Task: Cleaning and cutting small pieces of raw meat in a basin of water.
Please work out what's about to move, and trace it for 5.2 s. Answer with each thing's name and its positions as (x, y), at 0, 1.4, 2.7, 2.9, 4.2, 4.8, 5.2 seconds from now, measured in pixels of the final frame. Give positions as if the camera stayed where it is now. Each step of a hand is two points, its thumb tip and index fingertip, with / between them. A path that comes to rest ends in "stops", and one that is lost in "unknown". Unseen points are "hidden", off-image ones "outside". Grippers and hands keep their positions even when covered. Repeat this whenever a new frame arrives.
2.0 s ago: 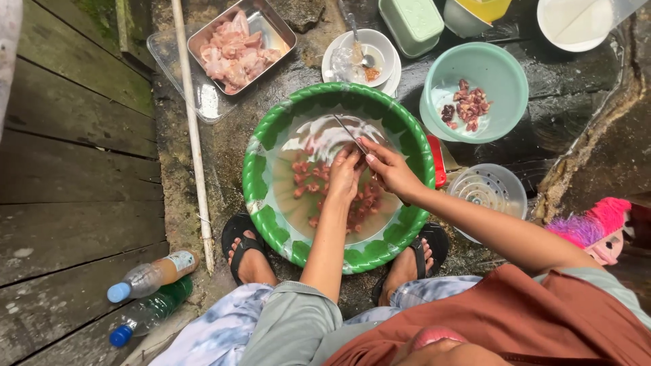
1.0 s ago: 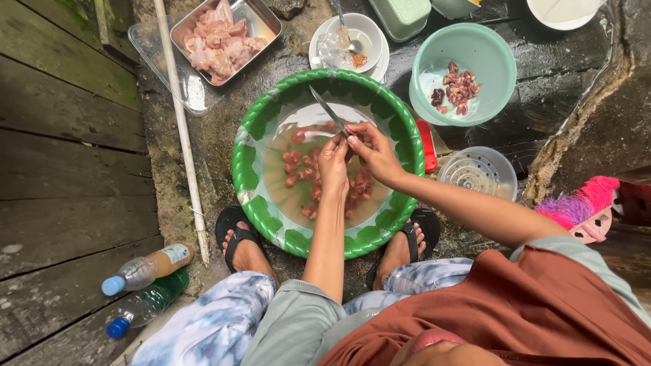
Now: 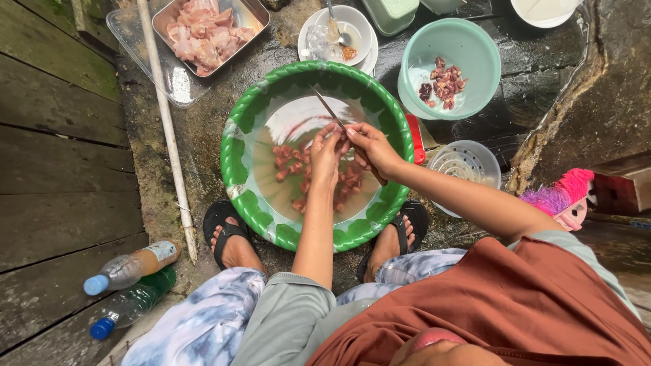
kitchen knife with wooden handle: (345, 132) (336, 134) (335, 124) stops
small piece of raw meat: (344, 140) (334, 137) (335, 122) stops
left hand: (337, 131)/(334, 124) (324, 125)/(332, 118) (333, 125)/(336, 116) (335, 127)/(339, 118) stops
right hand: (352, 130)/(344, 131) (348, 143)/(338, 129) (343, 137)/(338, 114) (345, 138)/(341, 115) (345, 137)/(340, 118) (350, 132)/(341, 121) (346, 133)/(341, 127)

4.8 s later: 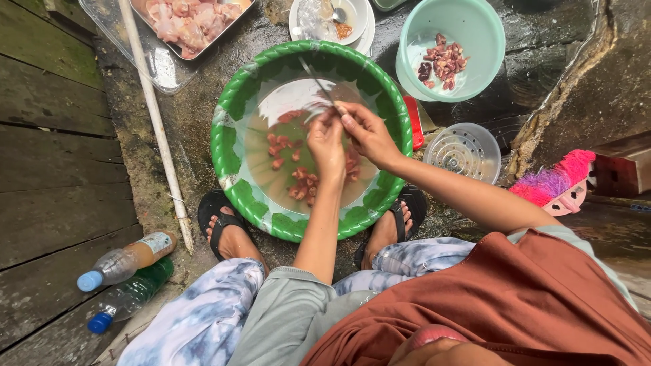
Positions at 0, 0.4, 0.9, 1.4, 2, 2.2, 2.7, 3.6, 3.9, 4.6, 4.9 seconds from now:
kitchen knife with wooden handle: (335, 105) (332, 109) (347, 112) (428, 55) (358, 116) (348, 122) (348, 116) (340, 113) (345, 110) (344, 106) (347, 104)
small piece of raw meat: hidden hidden hidden hidden (338, 151) (334, 128) (336, 114) (341, 110) (348, 110) stops
left hand: (338, 116)/(336, 107) (334, 116)/(332, 109) (337, 118)/(332, 107) (314, 133)/(304, 123) (340, 150)/(338, 143) (333, 127)/(331, 117) (333, 115)/(329, 102) (337, 115)/(338, 104) (339, 113)/(342, 102) (347, 117)/(346, 109) (346, 116)/(345, 108)
right hand: (346, 119)/(337, 106) (342, 120)/(336, 112) (357, 106)/(349, 121) (432, 45)/(420, 54) (362, 113)/(356, 118) (354, 125)/(344, 122) (354, 119)/(346, 108) (348, 123)/(343, 101) (349, 121)/(346, 102) (348, 117)/(346, 106) (356, 109)/(349, 105)

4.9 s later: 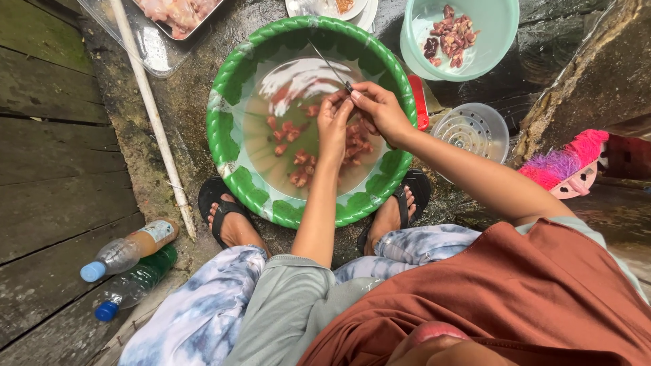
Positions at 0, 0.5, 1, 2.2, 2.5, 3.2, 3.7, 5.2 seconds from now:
kitchen knife with wooden handle: (348, 88) (347, 89) (364, 90) (373, 86) (375, 84) (348, 92) (354, 89) hidden
small piece of raw meat: (348, 90) (346, 98) (326, 88) hidden hidden hidden hidden hidden
left hand: (347, 100)/(345, 92) (339, 100)/(339, 93) (321, 96)/(322, 81) (329, 115)/(327, 107) (335, 120)/(333, 112) (341, 91)/(345, 82) (350, 96)/(355, 87) (333, 121)/(337, 109)
right hand: (357, 93)/(350, 89) (355, 91)/(345, 92) (367, 83)/(362, 70) (457, 25)/(461, 22) (378, 81)/(379, 74) (357, 106)/(351, 84) (360, 101)/(354, 85) (453, 10)/(439, 24)

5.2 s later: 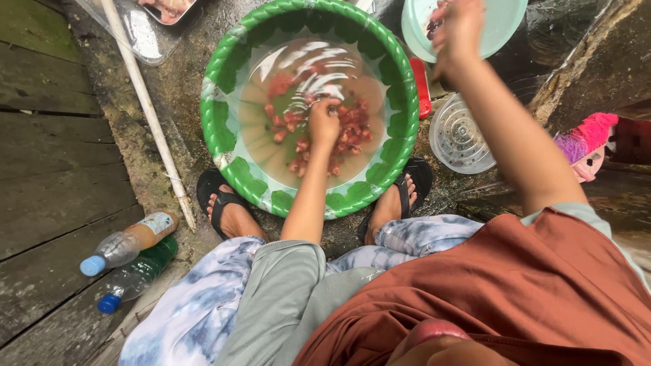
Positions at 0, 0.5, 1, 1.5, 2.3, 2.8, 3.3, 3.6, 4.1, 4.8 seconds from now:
kitchen knife with wooden handle: hidden (365, 88) (355, 83) (352, 81) (351, 83) (366, 75) (378, 68) (368, 87) (350, 85) (349, 87)
small piece of raw meat: hidden (340, 97) (346, 83) (350, 78) (353, 81) hidden hidden hidden hidden hidden
small piece of raw meat: hidden hidden hidden hidden hidden hidden hidden (349, 103) (344, 87) (343, 84)
left hand: (331, 111)/(335, 98) (337, 98)/(337, 95) (336, 81)/(340, 75) (341, 80)/(345, 70) (348, 86)/(353, 79) (323, 89)/(327, 85) (352, 119)/(353, 109) (348, 103)/(348, 92) (337, 81)/(341, 77) (337, 79)/(340, 72)
right hand: outside/(444, 5) (369, 87)/(361, 89) (363, 89)/(353, 81) (361, 92)/(352, 74) (363, 92)/(360, 90) (423, 24)/(423, 23) (380, 70)/(385, 59) (369, 89)/(368, 80) (358, 94)/(349, 76) (359, 92)/(345, 75)

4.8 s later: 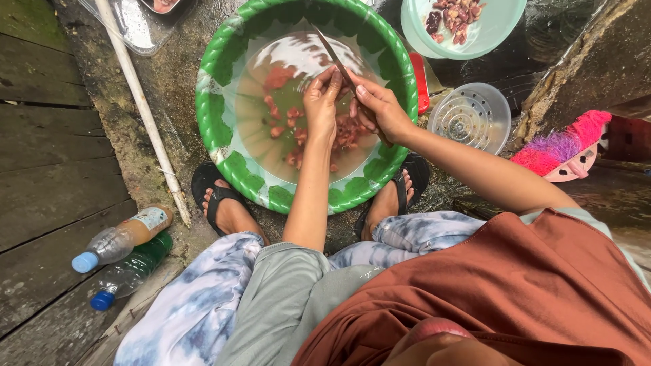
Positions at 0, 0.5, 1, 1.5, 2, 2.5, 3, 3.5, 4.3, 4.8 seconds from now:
kitchen knife with wooden handle: (350, 82) (349, 79) (353, 73) (357, 69) (373, 72) (367, 78) (362, 83) (351, 75) (356, 68) (359, 67)
small piece of raw meat: (343, 79) (345, 75) (351, 69) (355, 74) (363, 73) hidden hidden hidden hidden hidden
small piece of raw meat: hidden hidden hidden hidden hidden hidden (343, 94) (347, 67) (356, 65) (356, 70)
left hand: (337, 73)/(340, 67) (338, 73)/(339, 65) (347, 77)/(347, 67) (352, 80)/(355, 71) (342, 83)/(339, 63) (339, 117)/(334, 106) (342, 93)/(344, 88) (342, 71)/(347, 63) (352, 72)/(355, 70) (355, 74)/(356, 67)
right hand: (360, 88)/(345, 70) (359, 88)/(348, 68) (359, 87)/(354, 72) (365, 79)/(365, 82) (378, 59)/(366, 75) (428, 18)/(433, 6) (367, 85)/(362, 76) (358, 85)/(352, 63) (363, 83)/(358, 58) (363, 75)/(357, 67)

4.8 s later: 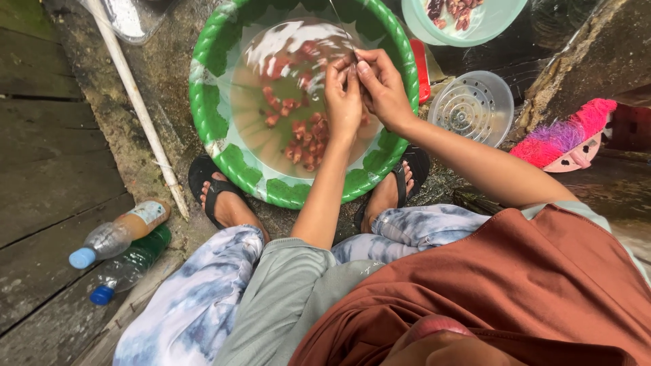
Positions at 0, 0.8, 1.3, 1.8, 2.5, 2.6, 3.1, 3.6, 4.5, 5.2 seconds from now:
kitchen knife with wooden handle: (358, 58) (347, 62) (356, 55) (375, 61) (372, 55) (372, 55) (336, 66) (332, 66) (343, 64) (348, 63)
small piece of raw meat: hidden hidden hidden hidden hidden (322, 112) (335, 70) (330, 62) (336, 65) (345, 64)
left hand: (354, 65)/(354, 58) (351, 72)/(357, 62) (354, 66)/(355, 55) (345, 68)/(339, 49) (324, 127)/(322, 114) (327, 117)/(328, 105) (333, 76)/(339, 56) (330, 69)/(333, 50) (340, 67)/(345, 58) (347, 69)/(354, 57)
right hand: (363, 66)/(356, 58) (353, 74)/(358, 67) (367, 57)/(366, 69) (380, 40)/(370, 75) (391, 42)/(392, 35) (379, 54)/(377, 48) (352, 84)/(342, 69) (349, 88)/(343, 64) (351, 81)/(342, 52) (353, 75)/(351, 60)

